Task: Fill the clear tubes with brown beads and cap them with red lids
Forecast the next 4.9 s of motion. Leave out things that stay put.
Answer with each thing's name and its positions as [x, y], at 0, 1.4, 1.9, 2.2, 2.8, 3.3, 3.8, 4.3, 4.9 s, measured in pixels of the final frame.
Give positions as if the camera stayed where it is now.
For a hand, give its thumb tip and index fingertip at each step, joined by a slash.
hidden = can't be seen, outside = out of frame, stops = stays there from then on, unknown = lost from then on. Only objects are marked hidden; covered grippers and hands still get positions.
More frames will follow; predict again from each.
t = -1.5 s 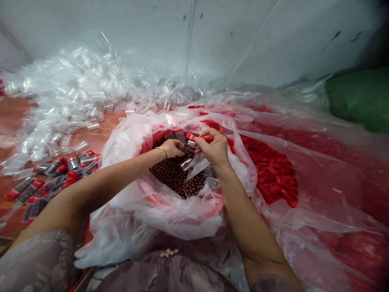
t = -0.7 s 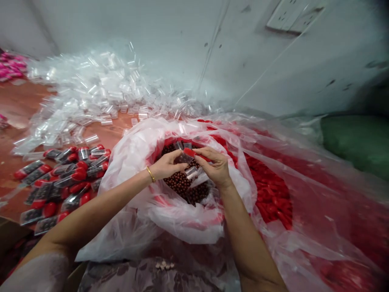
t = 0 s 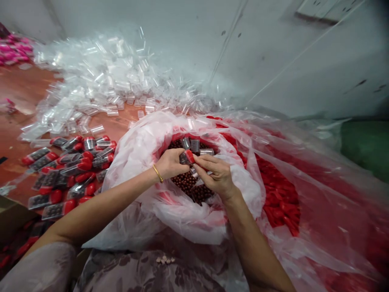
clear plastic tube: hidden [186, 149] [186, 149] [186, 149] hidden hidden [198, 168] [196, 161] [196, 160]
red lid: hidden hidden hidden hidden hidden hidden [290, 178] [235, 157] [214, 149]
right hand: [196, 167]/[189, 161] [276, 188]/[276, 179] [258, 185]/[259, 178] unknown

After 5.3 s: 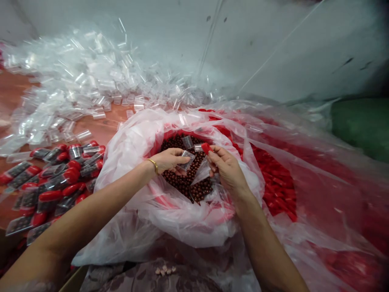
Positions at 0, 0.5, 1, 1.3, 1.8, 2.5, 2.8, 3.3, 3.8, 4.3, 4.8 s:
clear plastic tube: [187, 159] [192, 160] [191, 157] [189, 158] [189, 160] [189, 170] [190, 175] [184, 166] hidden hidden hidden
red lid: [205, 148] [204, 151] [202, 151] [198, 154] [198, 156] [197, 169] [197, 174] [187, 157] hidden hidden hidden
clear plastic tube: [200, 170] [200, 170] [200, 170] [200, 170] [200, 170] [200, 170] [200, 170] [200, 170] [200, 170] [186, 166] hidden
red lid: hidden hidden hidden hidden hidden hidden hidden hidden hidden [284, 170] [238, 163]
left hand: [196, 160]/[192, 160] [195, 172]/[197, 159] [198, 171]/[198, 156] [198, 169]/[193, 161] [201, 170]/[193, 163] [196, 181]/[189, 177] [193, 183]/[189, 182] [192, 172]/[189, 163] [84, 165]/[91, 153] [188, 172]/[180, 170] [193, 168]/[189, 168]
right hand: [207, 152]/[205, 150] [207, 154]/[199, 148] [206, 157]/[198, 147] [202, 160]/[193, 149] [201, 161]/[192, 149] [209, 145]/[190, 152] [202, 140]/[179, 136] [260, 138]/[223, 129] [261, 181]/[263, 180] [289, 165]/[283, 163] [242, 150]/[232, 159]

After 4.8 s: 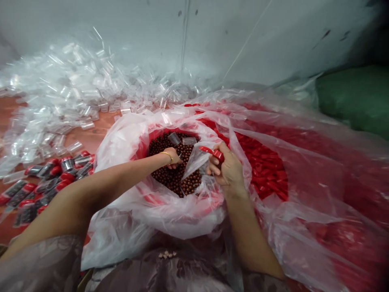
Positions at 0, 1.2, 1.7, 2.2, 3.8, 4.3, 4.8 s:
clear plastic tube: hidden [176, 149] [174, 156] [173, 162] hidden hidden hidden
red lid: [217, 154] [192, 146] [179, 150] [180, 158] hidden hidden hidden
clear plastic tube: [174, 139] [174, 139] [174, 139] [174, 139] [174, 139] [169, 149] [165, 158]
red lid: hidden hidden hidden hidden hidden [248, 136] [191, 155]
left hand: [184, 164]/[179, 165] [179, 162]/[177, 151] [180, 162]/[179, 159] [183, 170]/[181, 161] unknown
right hand: [218, 141]/[212, 151] [193, 143]/[186, 140] [181, 149]/[172, 145] [183, 152]/[172, 154] [244, 170]/[246, 166] [246, 147]/[245, 140] [199, 152]/[199, 153]

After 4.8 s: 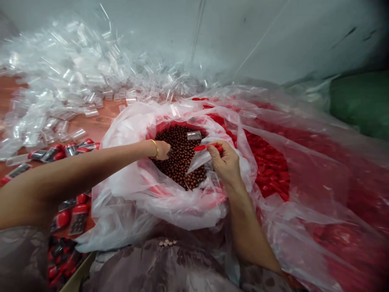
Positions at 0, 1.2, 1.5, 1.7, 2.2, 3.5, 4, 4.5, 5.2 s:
clear plastic tube: [170, 151] [184, 142] [185, 146] [184, 145] [185, 144] [187, 163] [175, 158] hidden hidden
red lid: [200, 148] [205, 139] [197, 139] [197, 138] [190, 138] [192, 163] [181, 154] hidden hidden
left hand: [169, 158]/[166, 159] [190, 151]/[190, 144] [193, 156]/[190, 151] [193, 155]/[187, 151] [193, 152]/[185, 151] [189, 171]/[186, 168] [182, 163]/[175, 159] [123, 153]/[123, 144] [172, 145]/[173, 146]
right hand: [209, 147]/[208, 147] [210, 130]/[198, 134] [198, 139]/[190, 139] [195, 142]/[192, 140] [197, 146]/[188, 131] [191, 128]/[174, 129] [259, 129]/[232, 125] [248, 165]/[249, 161] [282, 158]/[276, 165]

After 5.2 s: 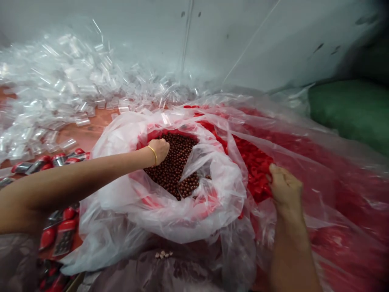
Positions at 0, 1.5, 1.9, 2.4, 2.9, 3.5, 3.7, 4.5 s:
clear plastic tube: hidden [178, 155] [176, 154] [175, 157] [179, 174] [85, 178] hidden hidden
red lid: hidden hidden [184, 147] [185, 153] [186, 173] [99, 169] hidden hidden
pile of filled red-capped tubes: [52, 174] [52, 174] [52, 174] [52, 174] [52, 174] [52, 174] [52, 174] [55, 202]
left hand: [164, 153]/[165, 154] [185, 164]/[182, 160] [185, 163]/[183, 158] [190, 166]/[183, 163] [186, 182]/[179, 178] [104, 176]/[102, 176] [73, 174]/[70, 165] [60, 178]/[64, 170]

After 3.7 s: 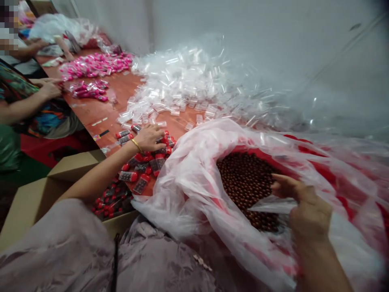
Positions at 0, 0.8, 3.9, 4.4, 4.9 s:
bunch of empty clear tubes: hidden hidden [240, 115] [275, 128] [257, 177]
left hand: [166, 145]/[165, 137] [151, 142]/[153, 138] [250, 101]/[253, 106] [279, 128]/[284, 113] [239, 175]/[234, 176]
right hand: [295, 185]/[273, 176] [143, 176]/[151, 145] unknown

